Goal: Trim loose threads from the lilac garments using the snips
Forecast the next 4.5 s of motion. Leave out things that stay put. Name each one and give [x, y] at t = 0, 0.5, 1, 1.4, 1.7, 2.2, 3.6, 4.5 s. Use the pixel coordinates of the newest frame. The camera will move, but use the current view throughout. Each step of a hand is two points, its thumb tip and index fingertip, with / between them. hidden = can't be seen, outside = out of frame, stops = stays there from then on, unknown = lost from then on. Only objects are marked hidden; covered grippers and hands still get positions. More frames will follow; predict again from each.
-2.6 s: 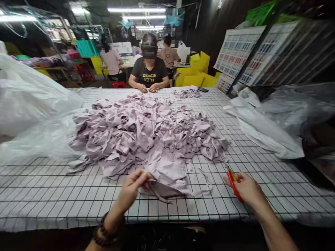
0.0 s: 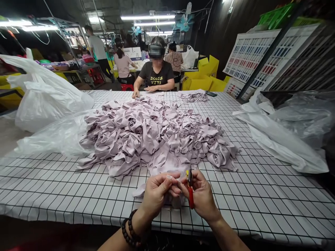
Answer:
red and yellow handled snips: [190, 186] [201, 193] [197, 195] [196, 195] [195, 194] [196, 193] [195, 195] [196, 200]
left hand: [174, 178]/[178, 182] [177, 180]/[182, 191] [175, 184]/[180, 193] [176, 186]/[179, 194] [174, 185]/[178, 193] [174, 184]/[177, 192] [175, 183]/[176, 194] [178, 187]/[179, 200]
right hand: [177, 186]/[187, 181] [196, 197]/[205, 192] [192, 194]/[200, 191] [193, 194]/[200, 191] [192, 192]/[199, 189] [194, 193]/[201, 190] [196, 194]/[204, 195] [191, 198]/[202, 199]

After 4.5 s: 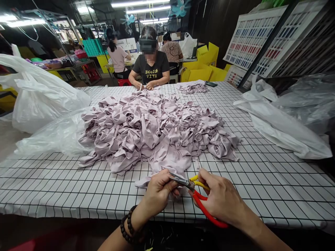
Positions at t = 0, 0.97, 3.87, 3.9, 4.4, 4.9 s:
red and yellow handled snips: [198, 191] [234, 181] [243, 185] stops
lilac garment with straps: hidden hidden [170, 158] [170, 158] [172, 164] [175, 162]
left hand: [179, 180]/[180, 192] [186, 192]/[192, 199] [167, 172]/[168, 174] [167, 172]/[168, 174] [160, 164]/[156, 164] [147, 165]/[145, 164]
right hand: [193, 189]/[204, 190] [234, 181]/[242, 183] [173, 124]/[174, 118] [174, 128]/[173, 121] [189, 169]/[189, 171] [204, 151]/[208, 153]

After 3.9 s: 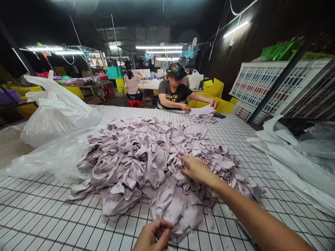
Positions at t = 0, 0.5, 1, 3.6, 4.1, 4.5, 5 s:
red and yellow handled snips: [248, 237] [248, 237] [248, 237] [248, 237] outside outside [181, 250]
lilac garment with straps: [177, 208] [177, 216] [183, 220] [202, 227] [185, 222] stops
left hand: [171, 231]/[172, 232] [162, 213]/[156, 211] [146, 214]/[144, 212] unknown
right hand: [182, 166]/[182, 157] [199, 227]/[199, 232] [223, 211]/[226, 212] [241, 201]/[238, 187] outside unknown

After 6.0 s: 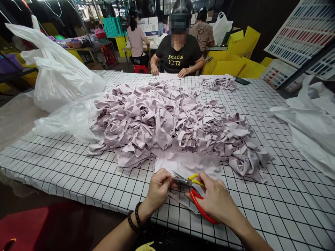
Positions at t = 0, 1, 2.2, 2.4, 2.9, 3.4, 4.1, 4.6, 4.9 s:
red and yellow handled snips: [195, 189] [192, 187] [193, 189] [193, 189] [193, 189] [230, 216] [218, 205] [211, 192] [221, 201]
lilac garment with straps: [186, 171] [185, 170] [185, 171] [185, 171] [186, 171] [188, 178] [191, 184] [185, 178] [185, 179]
left hand: [174, 177]/[176, 184] [175, 178]/[176, 186] [175, 178]/[175, 189] [174, 179]/[176, 190] [175, 179]/[176, 189] [179, 199]/[179, 195] [221, 211]/[213, 213] [205, 190]/[205, 198] [206, 189]/[204, 194]
right hand: [188, 192]/[199, 187] [187, 188]/[198, 187] [193, 191]/[201, 191] [193, 190]/[201, 190] [191, 189]/[201, 189] [217, 211]/[229, 214] [211, 204]/[218, 199] [201, 192]/[209, 188] [216, 204]/[230, 204]

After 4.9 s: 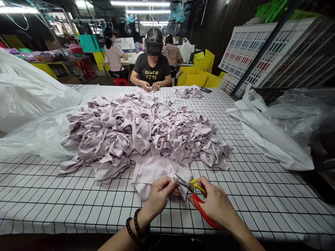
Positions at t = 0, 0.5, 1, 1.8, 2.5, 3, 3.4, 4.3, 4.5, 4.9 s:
red and yellow handled snips: [196, 192] [192, 193] [191, 193] [190, 195] [190, 195] [217, 189] [234, 198] hidden hidden hidden
lilac garment with straps: [159, 176] [158, 177] [158, 177] [158, 177] [158, 177] [159, 178] [161, 183] [195, 78] [188, 70] hidden
left hand: [177, 182]/[178, 188] [177, 184]/[177, 191] [177, 184]/[177, 191] [176, 184]/[177, 190] [176, 184]/[177, 191] [177, 186]/[179, 193] [146, 173]/[140, 168] [148, 172]/[150, 170] unknown
right hand: [190, 195]/[200, 192] [186, 193]/[196, 192] [186, 193]/[195, 191] [184, 193]/[197, 194] [186, 193]/[198, 194] [209, 186]/[222, 192] [227, 200]/[237, 200] [198, 66]/[192, 73] [189, 66]/[185, 72] [159, 143]/[161, 144]

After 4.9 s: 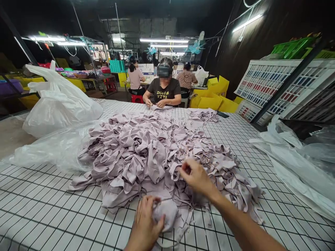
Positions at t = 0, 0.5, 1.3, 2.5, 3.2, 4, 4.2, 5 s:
lilac garment with straps: [166, 213] [166, 219] [179, 212] [182, 235] [181, 217] [183, 229] [179, 229] [186, 220]
left hand: [162, 215]/[161, 203] [156, 205]/[155, 204] [169, 184]/[164, 186] outside [155, 200]/[151, 198] [156, 201]/[150, 194] [159, 212]/[152, 193] [140, 202]/[140, 192]
right hand: [176, 173]/[177, 174] [175, 216]/[172, 203] [208, 190]/[207, 187] outside/[218, 242] [204, 206]/[198, 197] [217, 219]/[209, 204] [204, 221]/[200, 205] [238, 215]/[232, 207]

